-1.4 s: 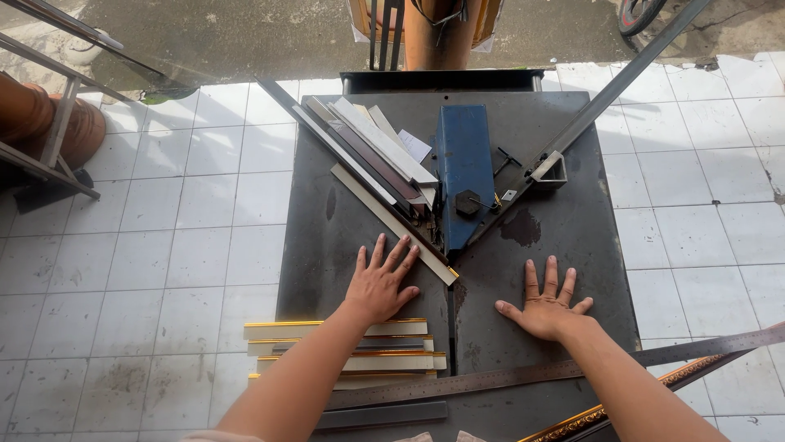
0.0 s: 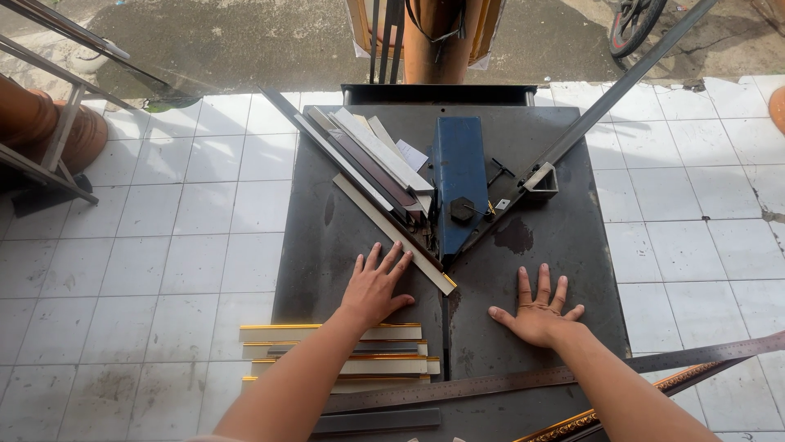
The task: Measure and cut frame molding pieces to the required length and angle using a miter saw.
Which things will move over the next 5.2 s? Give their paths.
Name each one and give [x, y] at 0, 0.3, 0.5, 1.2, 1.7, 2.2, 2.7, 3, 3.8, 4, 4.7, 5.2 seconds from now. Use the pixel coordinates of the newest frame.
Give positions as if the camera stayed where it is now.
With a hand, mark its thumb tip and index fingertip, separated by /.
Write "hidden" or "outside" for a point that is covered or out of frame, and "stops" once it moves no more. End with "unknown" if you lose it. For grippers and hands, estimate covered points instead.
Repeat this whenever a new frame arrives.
beige molding strip with gold edge: [394, 235] [390, 232] [391, 231] [394, 232] [393, 234] [392, 233] [393, 203] [390, 222] [378, 244] [380, 243] [385, 236] [390, 238]
small gold molding offcut: hidden hidden hidden hidden hidden hidden [444, 264] [444, 264] [444, 264] [444, 264] [529, 272] [532, 277]
left hand: [414, 300]/[411, 252] [413, 298]/[407, 250] [413, 300]/[408, 250] [412, 301]/[410, 252] [413, 300]/[410, 251] [409, 295]/[410, 252] [401, 259]/[410, 222] [398, 283]/[409, 242] [393, 296]/[408, 262] [394, 302]/[407, 267] [403, 306]/[411, 260] [405, 307]/[415, 263]
right hand: [493, 306]/[522, 272] [493, 306]/[522, 272] [493, 307]/[522, 273] [493, 309]/[522, 274] [493, 308]/[522, 273] [492, 308]/[521, 274] [490, 276]/[519, 243] [490, 297]/[518, 262] [455, 292]/[459, 292] [465, 286]/[469, 285] [533, 275]/[543, 266] [507, 290]/[543, 266]

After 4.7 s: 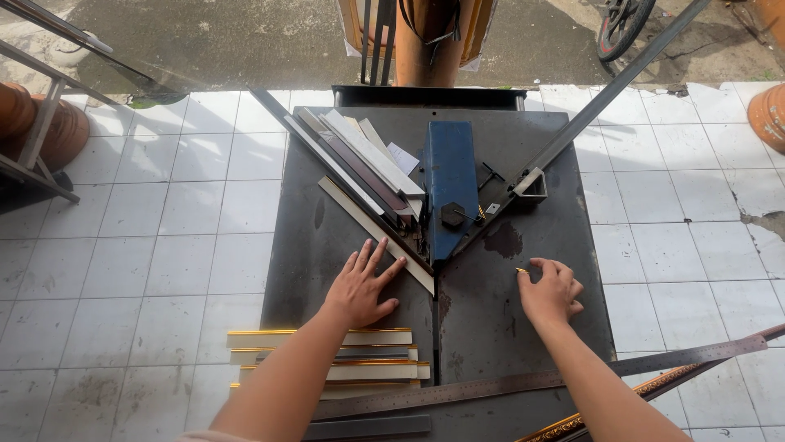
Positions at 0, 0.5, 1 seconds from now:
right hand: [524, 274]/[533, 265] [498, 289]/[533, 264] [496, 290]/[532, 264]

